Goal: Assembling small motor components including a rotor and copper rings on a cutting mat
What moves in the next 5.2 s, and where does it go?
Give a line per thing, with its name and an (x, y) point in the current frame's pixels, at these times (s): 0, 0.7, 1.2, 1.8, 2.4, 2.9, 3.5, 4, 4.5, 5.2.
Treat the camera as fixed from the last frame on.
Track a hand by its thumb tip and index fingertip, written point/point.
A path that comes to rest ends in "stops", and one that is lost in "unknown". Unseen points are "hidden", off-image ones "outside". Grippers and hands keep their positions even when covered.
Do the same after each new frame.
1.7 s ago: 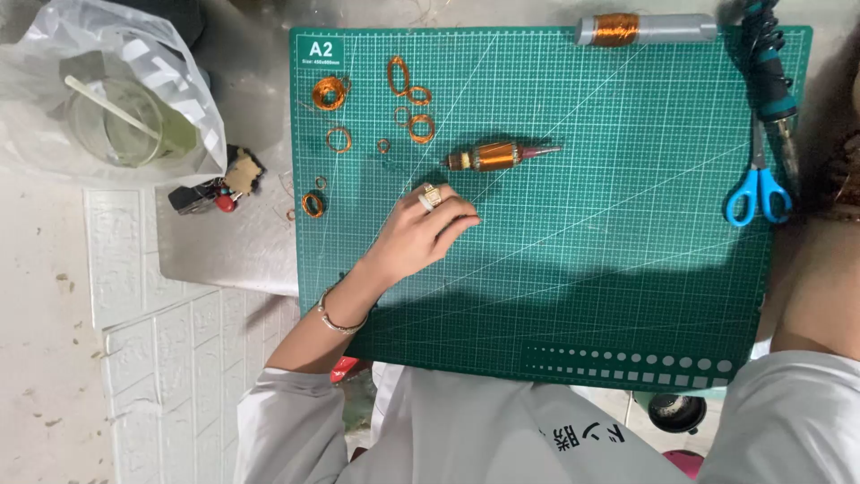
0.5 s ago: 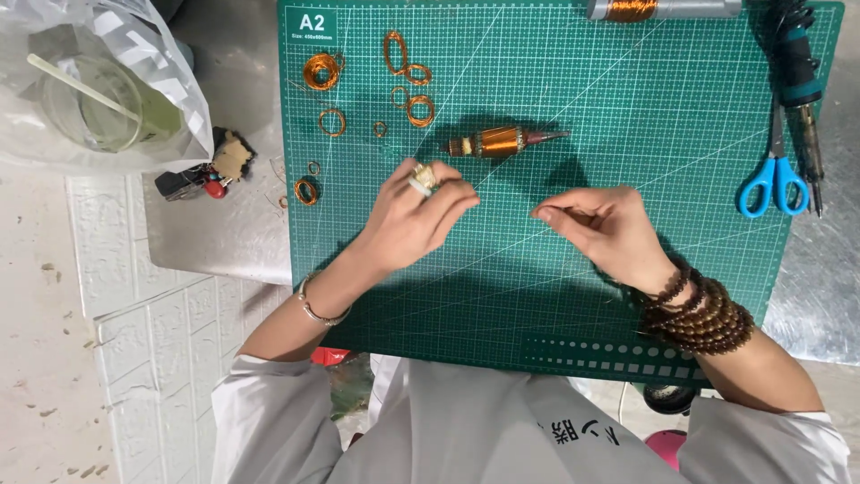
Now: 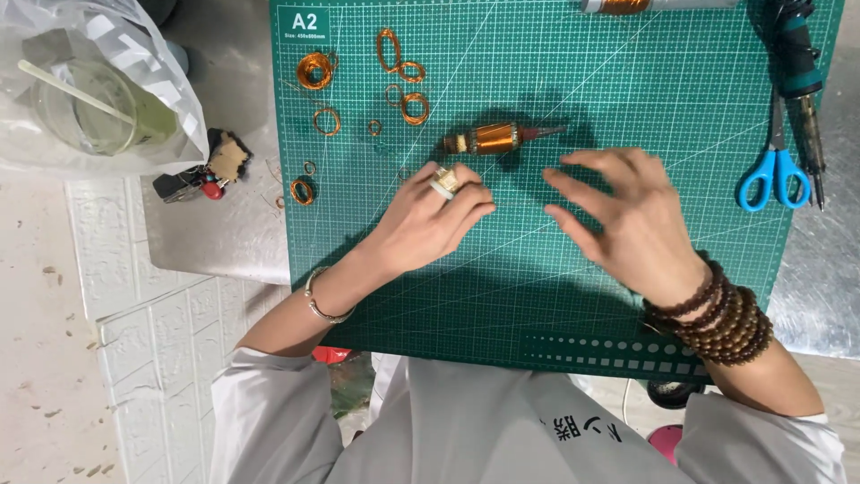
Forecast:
copper-wound motor rotor: (496, 137) (498, 139) (504, 133) (506, 127) (504, 126) (508, 128) stops
thin copper wire strand: (517, 207) (542, 172) (541, 175) (528, 171) (554, 174) (525, 170) (528, 160) (520, 171) (521, 171) (522, 180)
left hand: (489, 206)/(488, 203) (495, 162)/(494, 119) (524, 161)/(516, 108) (498, 142)/(502, 98) (495, 144)/(502, 98) (501, 148)/(505, 98) (503, 151)/(507, 102) (503, 150)/(502, 98) (509, 155)/(498, 107) (508, 156)/(497, 108)
right hand: (550, 204)/(543, 189) (548, 178)/(540, 179) (545, 178)/(538, 180) (532, 177)/(526, 179) (571, 174)/(560, 171) (533, 176)/(524, 180) (541, 157)/(531, 165) (525, 177)/(518, 183) (522, 176)/(521, 188) (525, 182)/(533, 179)

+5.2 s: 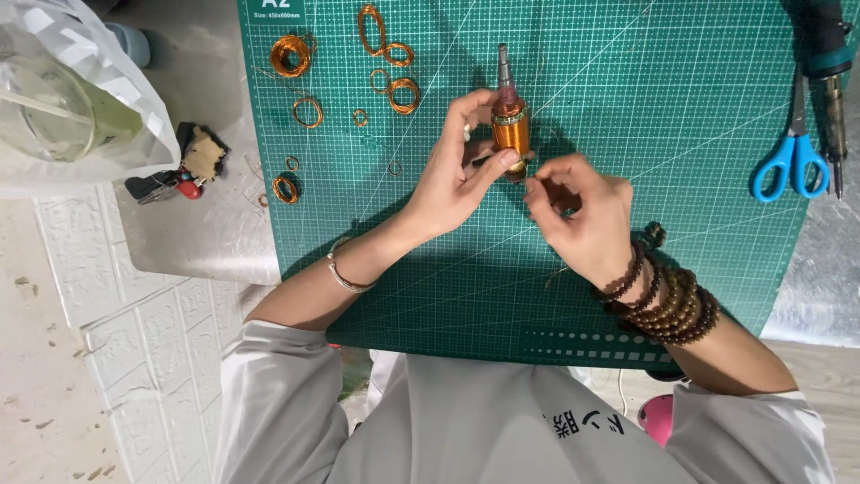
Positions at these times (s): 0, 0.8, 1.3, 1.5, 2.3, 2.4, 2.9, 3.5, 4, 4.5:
thin copper wire strand: (525, 177) (526, 171) (523, 176) (524, 170) (521, 177) (524, 184) (525, 172) (542, 110) (531, 111) (645, 167)
left hand: (511, 154)/(498, 99) (510, 154)/(497, 101) (508, 152)/(497, 98) (512, 155)/(496, 101) (510, 153)/(500, 94) (510, 152)/(499, 94) (512, 155)/(501, 97) (510, 156)/(505, 101) (511, 160)/(512, 105) (492, 148)/(489, 88)
right hand: (529, 180)/(538, 177) (529, 176)/(537, 170) (525, 182)/(530, 175) (527, 177)/(529, 171) (523, 181)/(530, 179) (527, 186)/(532, 188) (528, 175)/(526, 185) (556, 136)/(541, 121) (551, 109)/(558, 127) (659, 158)/(656, 167)

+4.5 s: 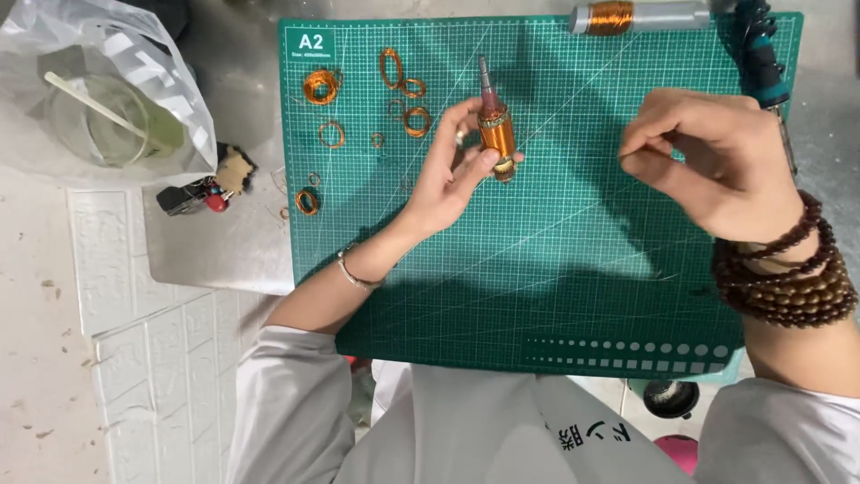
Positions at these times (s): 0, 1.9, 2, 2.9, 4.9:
copper-wound motor rotor: (497, 133) (479, 124) (479, 126) (483, 127) (416, 91)
left hand: (492, 155)/(489, 107) (491, 149)/(471, 90) (489, 149)/(474, 91) (494, 151)/(477, 94) (434, 107)/(419, 80)

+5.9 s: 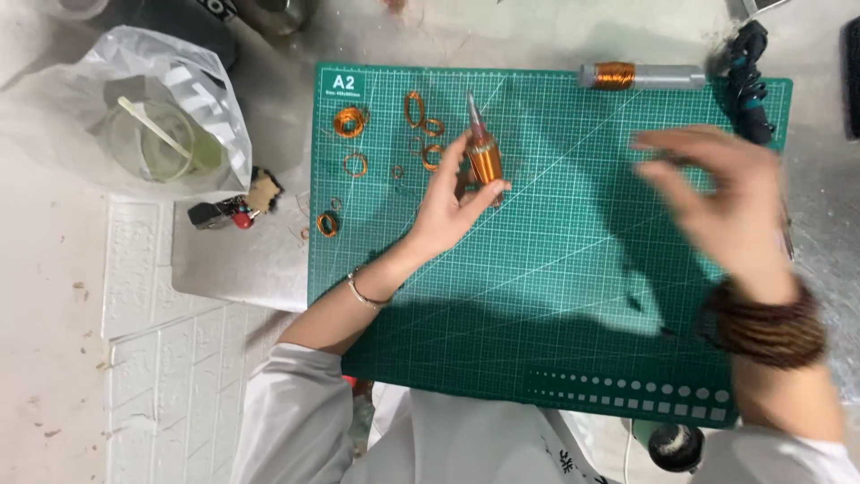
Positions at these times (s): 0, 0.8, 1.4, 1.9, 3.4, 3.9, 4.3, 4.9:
copper-wound motor rotor: (485, 160) (494, 166) (490, 170) (495, 189) (498, 182) stops
blue-handled scissors: (729, 225) (729, 225) (729, 225) hidden (751, 234) (601, 265) (577, 237) (578, 229)
thin copper wire strand: hidden (659, 191) (645, 201) (626, 197) (577, 166) (571, 171) (572, 178) (577, 176)
left hand: (498, 187)/(480, 132) (504, 192)/(488, 139) (502, 192)/(491, 140) (502, 200)/(502, 164) (564, 177)/(576, 168) (558, 178)/(573, 172) (558, 181)/(570, 177) (558, 185)/(577, 174)
right hand: (646, 172)/(645, 148) (677, 199)/(669, 194) (668, 197)/(652, 201) (639, 198)/(633, 192) (739, 253)/(762, 257) (607, 302)/(574, 282) (574, 274)/(548, 256) (568, 256)/(559, 255)

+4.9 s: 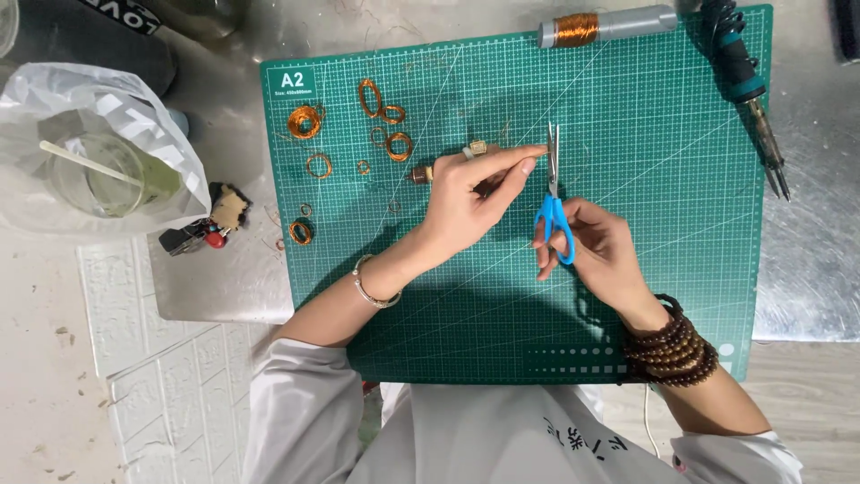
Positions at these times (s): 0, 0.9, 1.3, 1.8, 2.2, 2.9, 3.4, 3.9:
blue-handled scissors: (554, 206) (663, 161) stops
thin copper wire strand: (544, 151) (543, 152) (531, 173) (546, 176) (468, 173) (462, 187) (444, 182) (518, 144)
left hand: (526, 162)/(544, 149) (525, 160)/(539, 149) (520, 181)/(537, 169) (528, 180)/(545, 169) (410, 186)/(441, 168) (408, 243)/(410, 239) (330, 236)/(342, 232) (177, 264)/(254, 261)
right hand: (549, 235)/(541, 233) (553, 194)/(555, 161) (504, 158)/(499, 164) (499, 161)/(489, 158) (498, 178)/(481, 176) (518, 165)/(509, 165) (539, 146)/(539, 146) (556, 127)/(541, 131)

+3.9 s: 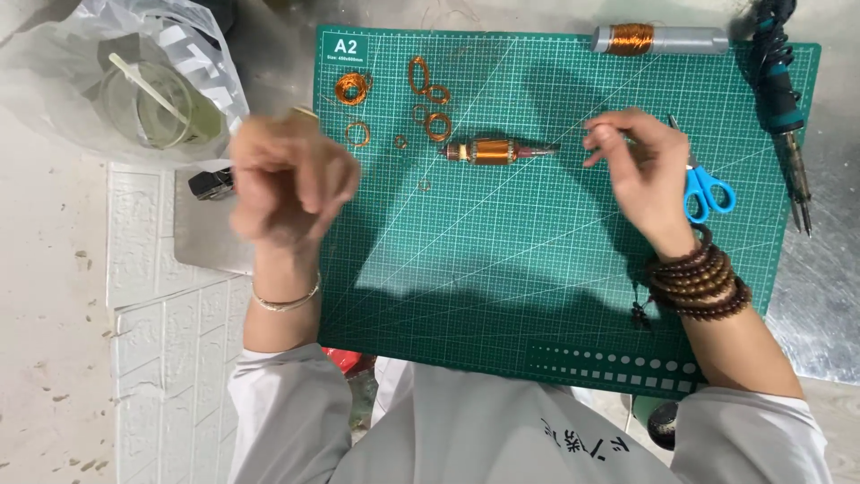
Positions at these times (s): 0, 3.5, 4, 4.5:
left hand: (242, 186)/(306, 200) (45, 176)/(101, 151) (127, 141)/(179, 160) (314, 168)/(361, 210)

